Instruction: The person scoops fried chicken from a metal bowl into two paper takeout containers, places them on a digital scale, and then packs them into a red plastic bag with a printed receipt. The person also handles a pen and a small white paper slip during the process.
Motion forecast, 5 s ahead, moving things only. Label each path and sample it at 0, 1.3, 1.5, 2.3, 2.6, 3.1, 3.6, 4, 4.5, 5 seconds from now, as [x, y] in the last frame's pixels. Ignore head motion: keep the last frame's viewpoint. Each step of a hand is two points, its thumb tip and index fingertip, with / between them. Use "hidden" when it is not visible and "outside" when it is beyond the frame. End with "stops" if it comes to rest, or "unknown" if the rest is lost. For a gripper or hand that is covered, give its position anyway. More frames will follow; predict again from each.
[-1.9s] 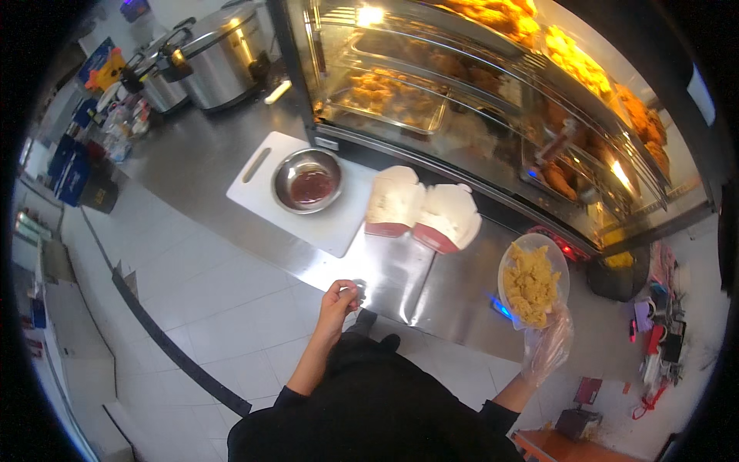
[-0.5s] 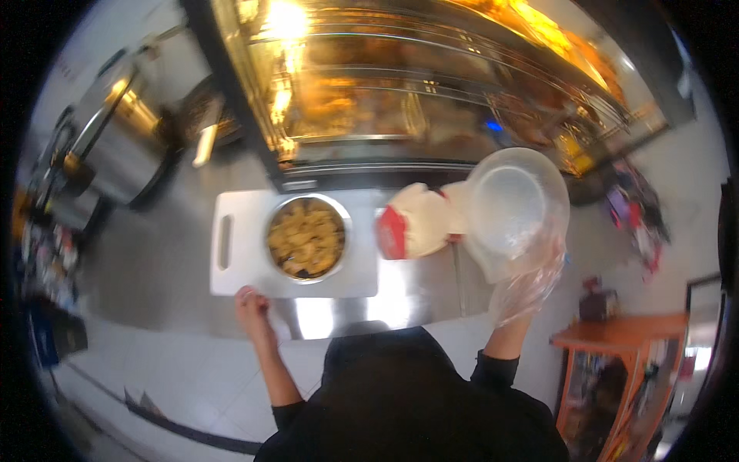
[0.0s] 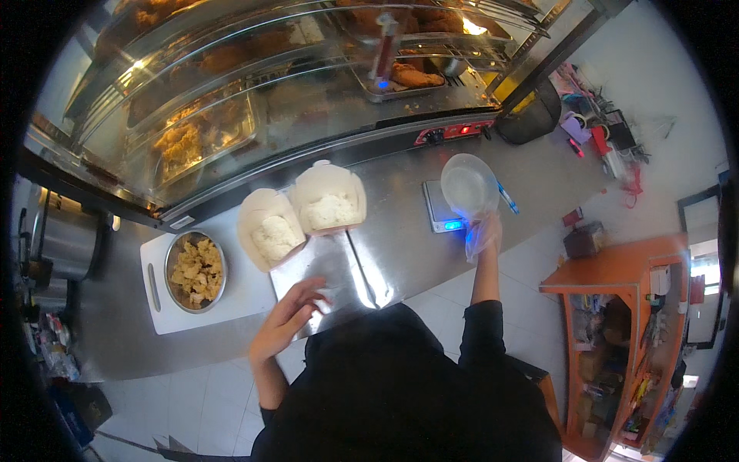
clear plastic measuring cup: [469, 185] [499, 175] stops
red and white paper takeout container: [329, 199] [457, 176] [452, 173] [461, 173] [448, 174] [465, 181] stops
left hand: [311, 309]/[313, 279] [442, 199]/[438, 184] [438, 196]/[433, 181] [447, 194]/[439, 179] [435, 197]/[428, 182] [458, 192]/[433, 177] [434, 180]/[387, 175] [461, 189]/[414, 164] [433, 179]/[388, 150] [249, 237]/[240, 235]
right hand: [487, 207]/[482, 207] [464, 246]/[465, 227] [462, 249]/[463, 228] [466, 249]/[464, 230] [466, 241]/[463, 222] [485, 225]/[489, 210] [511, 232]/[514, 227] [514, 228]/[518, 223] [514, 223]/[516, 217] [454, 193]/[453, 191]

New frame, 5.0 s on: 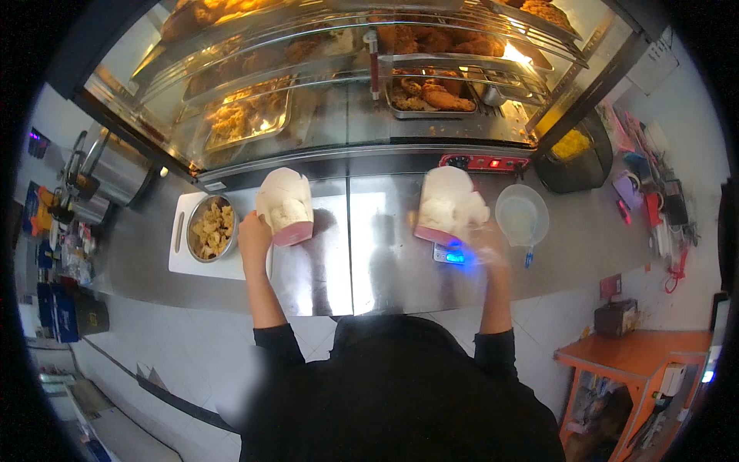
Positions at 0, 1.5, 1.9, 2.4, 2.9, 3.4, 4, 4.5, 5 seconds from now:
round metal bowl: [212, 228] [212, 228] [212, 228] [212, 228] [212, 228] [212, 228] [212, 228] [228, 227] [247, 238]
red and white paper takeout container: [450, 207] [450, 207] [478, 216] [366, 225] [322, 204] stops
red and white paper takeout container: [285, 207] [350, 251] [351, 251] [289, 241] [273, 225] [278, 206] stops
fried chicken pieces: [212, 229] [212, 229] [212, 229] [212, 229] [212, 229] [212, 229] [212, 229] [228, 229] [232, 243]
left hand: [264, 213]/[258, 210] [310, 235]/[287, 218] [324, 245]/[318, 233] [261, 243]/[260, 233] [260, 233]/[257, 221] [255, 246]/[249, 229] [237, 240]/[242, 228] [216, 254]/[206, 249] [229, 266]/[223, 247]
right hand: [464, 225]/[468, 224] [526, 269]/[527, 270] [494, 234]/[498, 233] [396, 232]/[404, 240] [359, 210]/[370, 206] [373, 201]/[385, 191] [364, 182]/[376, 170] [245, 254]/[233, 237] [243, 251]/[225, 229]

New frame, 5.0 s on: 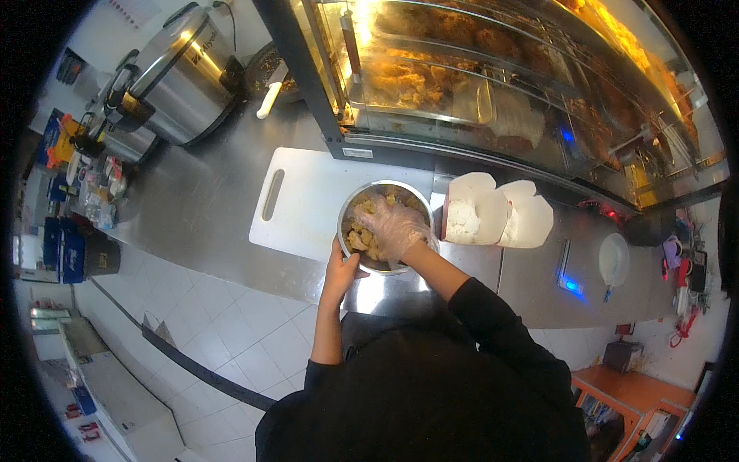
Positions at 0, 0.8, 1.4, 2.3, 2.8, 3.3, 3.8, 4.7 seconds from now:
round metal bowl: [386, 226] [393, 244] [487, 298] [530, 280] stops
fried chicken pieces: [369, 231] [379, 244] [472, 293] [523, 278] [511, 276] [514, 274] [517, 274] [521, 274]
left hand: [356, 256]/[345, 229] [365, 271]/[349, 242] [455, 312]/[448, 280] [506, 289]/[498, 264] [506, 289]/[498, 263] stops
right hand: [382, 243]/[363, 211] [388, 257]/[376, 226] [482, 313]/[484, 276] [536, 283]/[529, 262] [522, 292]/[519, 263] [518, 292]/[525, 256] [519, 292]/[526, 257] [526, 290]/[529, 256]

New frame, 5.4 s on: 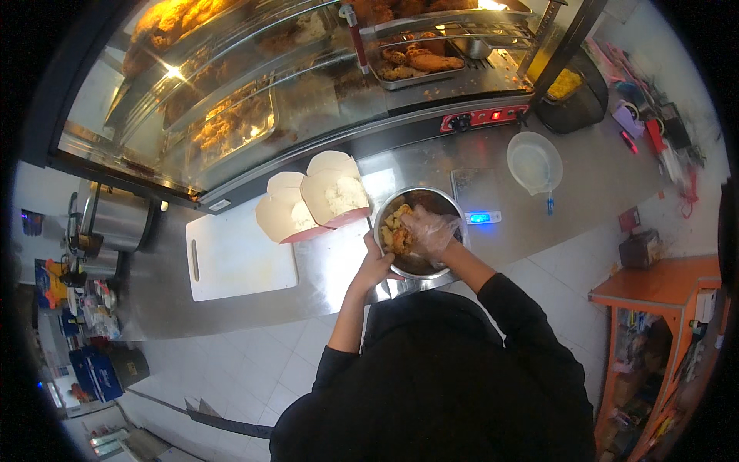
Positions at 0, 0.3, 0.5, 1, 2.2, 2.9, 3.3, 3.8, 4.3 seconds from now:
red and white paper takeout container: [336, 189] [336, 189] [336, 189] [340, 189] [492, 166] stops
fried chicken pieces: [398, 233] [404, 237] [406, 237] [403, 239] [382, 219] [378, 227] [380, 227] [387, 228] [401, 232]
left hand: [393, 256]/[380, 229] [393, 256]/[381, 230] [394, 255]/[382, 230] [361, 240]/[356, 220] [503, 199]/[511, 175] [477, 239]/[481, 218] [483, 242]/[486, 223] [362, 263]/[362, 239] [334, 267]/[331, 250]
right hand: [413, 244]/[403, 220] [419, 249]/[403, 221] [417, 242]/[406, 212] [418, 252]/[407, 214] [400, 229]/[405, 209] [413, 281]/[412, 269] [412, 271]/[410, 260] [409, 245]/[393, 221] [411, 242]/[397, 211]

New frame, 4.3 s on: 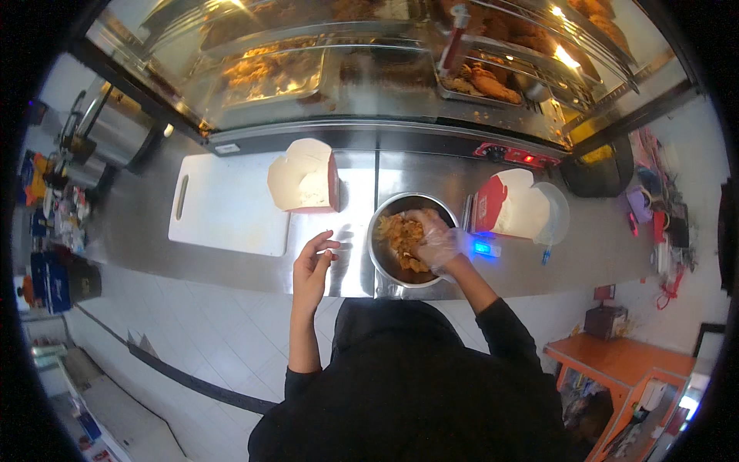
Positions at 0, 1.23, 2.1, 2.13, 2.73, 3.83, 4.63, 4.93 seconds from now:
left hand: [330, 252]/[332, 234] [346, 264]/[349, 244] [351, 261]/[353, 245] [350, 261]/[352, 244] [355, 264]/[360, 246] [365, 263]/[371, 250] [359, 265]/[364, 247] [354, 265]/[359, 247]
right hand: [410, 250]/[406, 215] [430, 247]/[415, 213] [415, 250]/[400, 222] [414, 250]/[399, 220] [431, 251]/[410, 223] [416, 255]/[405, 224] [428, 248]/[412, 223] [427, 258]/[403, 217]

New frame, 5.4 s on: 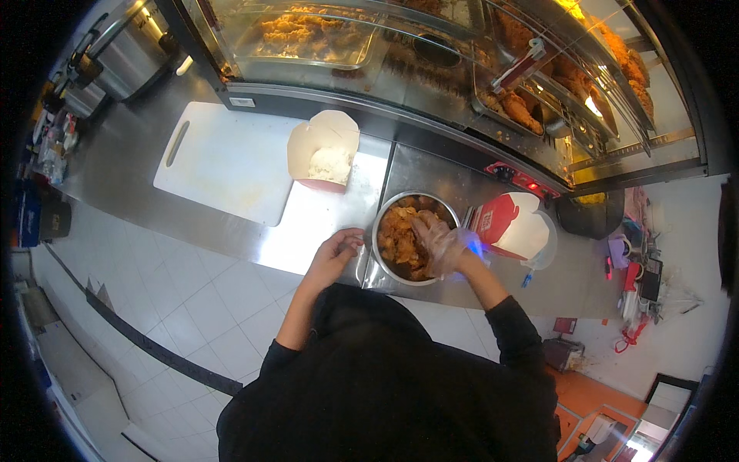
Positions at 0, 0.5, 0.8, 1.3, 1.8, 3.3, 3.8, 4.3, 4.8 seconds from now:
round metal bowl: [417, 238] [417, 238] [417, 238] [417, 238] [417, 238] [415, 232] [406, 232] stops
fried chicken pieces: [402, 237] [404, 238] [399, 239] [405, 235] [413, 234] [522, 220] [506, 227] stops
left hand: [354, 251]/[362, 233] [352, 252]/[360, 234] [355, 250]/[363, 234] [349, 251]/[358, 233] [360, 248]/[370, 235] [383, 252]/[380, 218] [375, 252]/[371, 222] [370, 250]/[366, 217] [370, 250]/[365, 217]
right hand: [425, 250]/[413, 216] [411, 260]/[403, 217] [410, 248]/[401, 223] [418, 264]/[414, 225] [416, 245]/[424, 209] [511, 225]/[525, 199] [512, 230]/[510, 203] [523, 232]/[521, 216] [521, 229]/[517, 214]

